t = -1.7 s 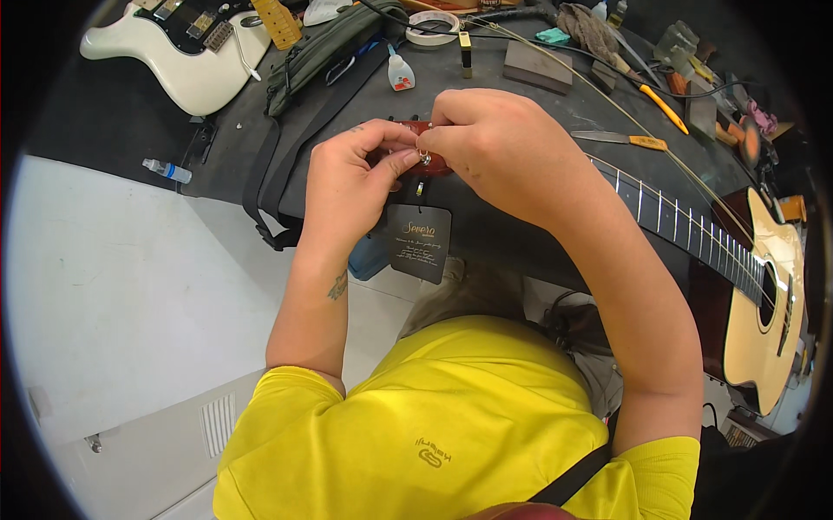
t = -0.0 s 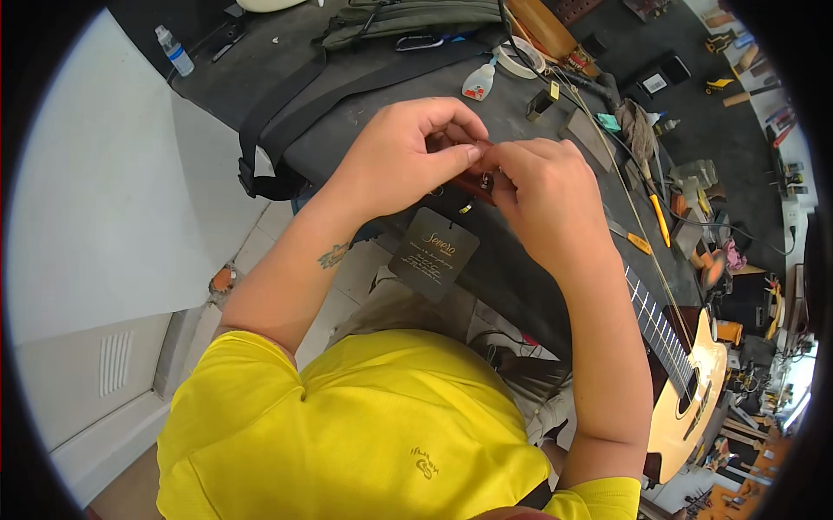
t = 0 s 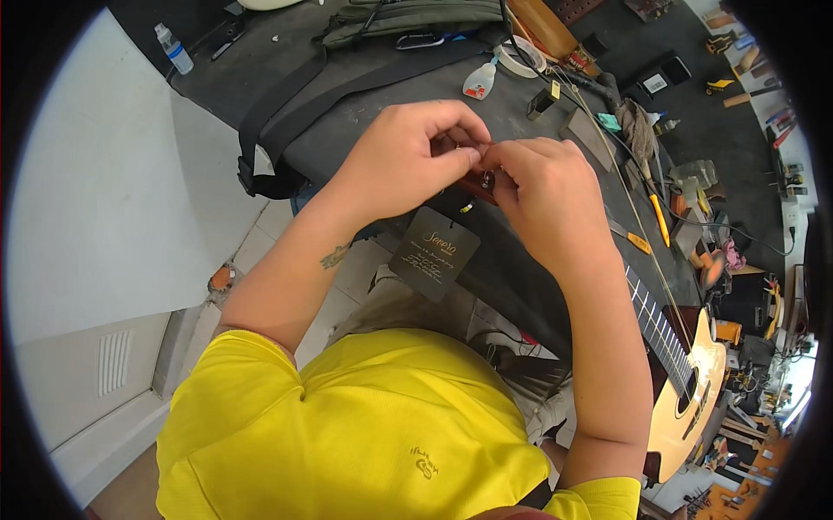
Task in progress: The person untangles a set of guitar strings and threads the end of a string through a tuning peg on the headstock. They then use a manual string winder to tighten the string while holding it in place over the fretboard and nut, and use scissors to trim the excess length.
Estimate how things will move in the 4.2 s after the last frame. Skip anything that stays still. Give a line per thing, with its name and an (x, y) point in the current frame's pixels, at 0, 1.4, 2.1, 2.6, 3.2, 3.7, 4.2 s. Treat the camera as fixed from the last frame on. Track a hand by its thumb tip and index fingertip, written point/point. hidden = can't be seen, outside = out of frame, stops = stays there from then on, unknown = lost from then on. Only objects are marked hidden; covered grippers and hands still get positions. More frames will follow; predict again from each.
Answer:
bronze guitar string: (640, 294) (644, 292) (653, 336) (618, 331) (618, 360) (616, 357) (611, 362)
left hand: (474, 158)/(482, 140) (454, 191)/(469, 156) (451, 202)/(460, 162) (434, 198)/(443, 157) (388, 204)/(393, 167) (392, 48)/(393, 31) (437, 50)/(444, 39)
right hand: (500, 179)/(500, 170) (499, 180)/(503, 168) (508, 194)/(513, 189) (488, 210)/(493, 198) (479, 245)/(479, 237) (474, 234)/(478, 228) (473, 242)/(470, 231)

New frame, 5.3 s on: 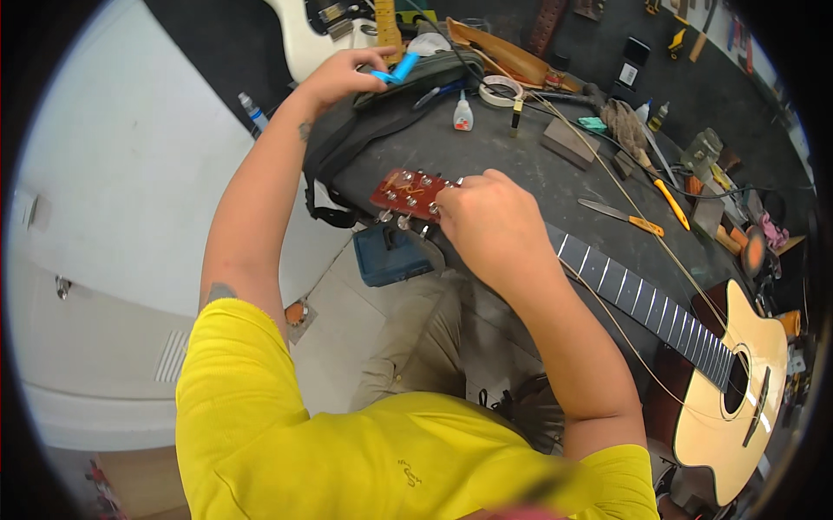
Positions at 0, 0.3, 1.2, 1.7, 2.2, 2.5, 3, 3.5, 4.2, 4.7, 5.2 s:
blue string winder: (397, 70) (292, 256) (400, 239) (413, 225) (418, 237) (420, 238) (401, 229) (419, 236) (424, 245) (404, 246) (425, 246)
left hand: (376, 87)/(379, 80) (294, 209)/(320, 223) (406, 241)/(405, 226) (409, 231)/(410, 215) (415, 241)/(414, 227) (413, 249)/(406, 257) (397, 238)/(393, 242) (413, 250)/(405, 255) (426, 265)/(419, 265) (411, 256)/(409, 255) (427, 260)/(420, 247)
right hand: (451, 218)/(455, 213) (448, 210)/(453, 206) (447, 201)/(450, 198) stops

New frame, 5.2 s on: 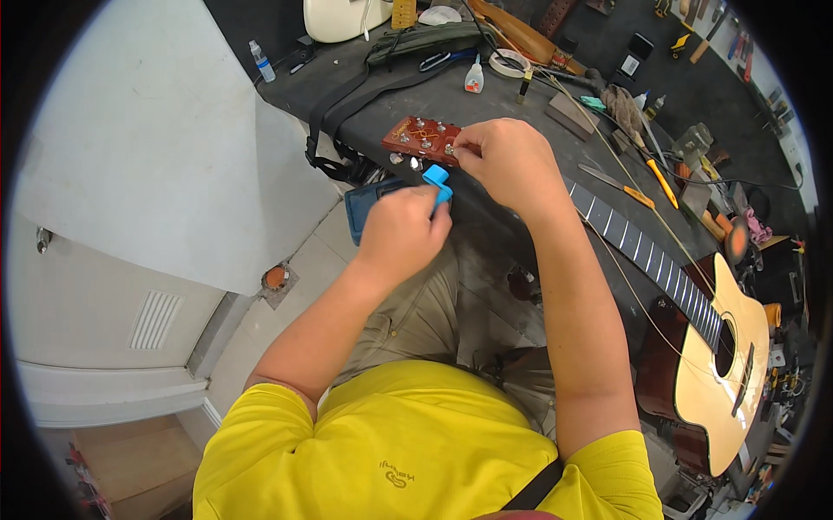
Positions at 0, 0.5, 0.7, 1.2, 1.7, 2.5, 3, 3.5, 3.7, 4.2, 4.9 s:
bronze guitar string: (633, 289) (630, 282) (629, 282) (633, 284) (635, 251) (624, 229) (618, 230) (624, 223) (634, 211) (667, 227) (677, 233)
blue string winder: (439, 188) (416, 173) (441, 191) (432, 189) (406, 183) (421, 126) (414, 120) (382, 119) (405, 145) (468, 202) (419, 92)
left hand: (440, 202)/(434, 189) (418, 183)/(410, 181) (439, 203)/(430, 198) (434, 202)/(424, 192) (413, 196)/(406, 183) (452, 152)/(436, 138) (441, 146)/(431, 129) (425, 136)/(395, 141) (448, 166)/(413, 166) (491, 211)/(467, 197) (522, 216)/(539, 192)
right hand: (467, 149)/(464, 147) (464, 152)/(465, 145) (465, 153)/(464, 149) (463, 146)/(463, 144) (464, 139)/(469, 137) (468, 155)/(464, 140) (457, 136)/(453, 131) (445, 139)/(451, 128) (488, 177)/(508, 139) (536, 259)/(553, 251) (547, 246)/(563, 237)

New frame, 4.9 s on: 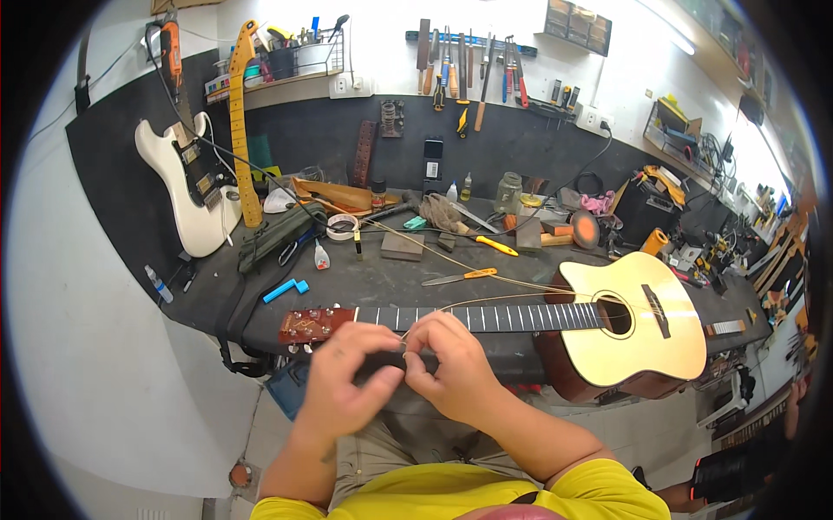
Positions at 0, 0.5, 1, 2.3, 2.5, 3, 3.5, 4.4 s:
bronze guitar string: (488, 299) (485, 302) (423, 408) (497, 441) (526, 436) (520, 435) (439, 418) (448, 420)
left hand: (380, 359)/(382, 339) (389, 363)/(385, 356) (406, 367)/(402, 363) (403, 373)/(404, 376) (412, 383)/(411, 386) (394, 369)/(396, 374) (404, 366)/(401, 372) (411, 362)/(408, 367)
right hand: (410, 364)/(414, 354) (398, 369)/(405, 358) (415, 363)/(419, 356) (653, 190)/(649, 169) (656, 190)/(651, 170) (652, 146)/(644, 129) (503, 223)/(500, 218) (515, 198)/(500, 202)

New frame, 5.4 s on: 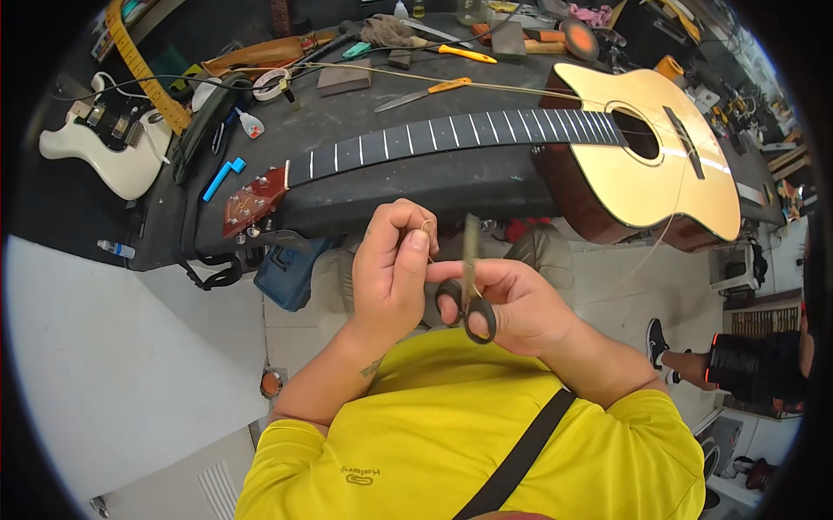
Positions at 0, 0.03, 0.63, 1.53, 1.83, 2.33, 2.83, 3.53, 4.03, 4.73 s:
bronze guitar string: (631, 273) (644, 254) (613, 287) (617, 278) (608, 294) (508, 310) (431, 318) (393, 253) (364, 242) (397, 119)
black-handled scissors: (467, 283) (464, 278) (470, 265) (460, 269) (458, 271) (507, 160) (425, 53) (416, 94) stops
left hand: (422, 235)/(427, 233) (422, 236)/(428, 234) (435, 242)/(442, 235) (446, 246)/(445, 244) (443, 249)/(447, 242) (411, 245)/(413, 239) (373, 253)/(374, 244) (387, 258)/(387, 253) (346, 261)/(347, 250) (230, 202)/(234, 199)
right hand: (482, 313)/(430, 264) (476, 312)/(427, 268) (495, 274)/(440, 282) (457, 298)/(430, 260) (453, 305)/(432, 265) (526, 190)/(497, 135) (440, 59)/(433, 53) (396, 249)/(399, 240) (366, 259)/(366, 258) (255, 184)/(264, 178)

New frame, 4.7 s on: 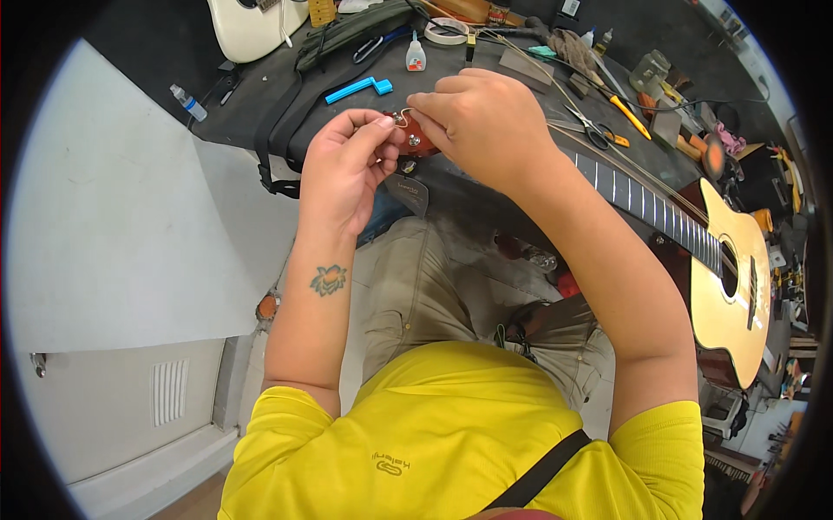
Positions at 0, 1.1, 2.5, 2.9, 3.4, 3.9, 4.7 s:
bronze guitar string: (599, 153) (619, 182) (729, 319) (729, 369) (730, 358) (705, 382) (602, 367)
black-handled scissors: (586, 127) (586, 127) hidden hidden (508, 106) (574, 237) (530, 204)
left hand: (380, 120)/(383, 119) (405, 131)/(410, 122) (583, 127)/(579, 121) (599, 115)/(603, 102) (484, 101)/(487, 94) (541, 253)/(511, 228) (480, 219)/(481, 179)

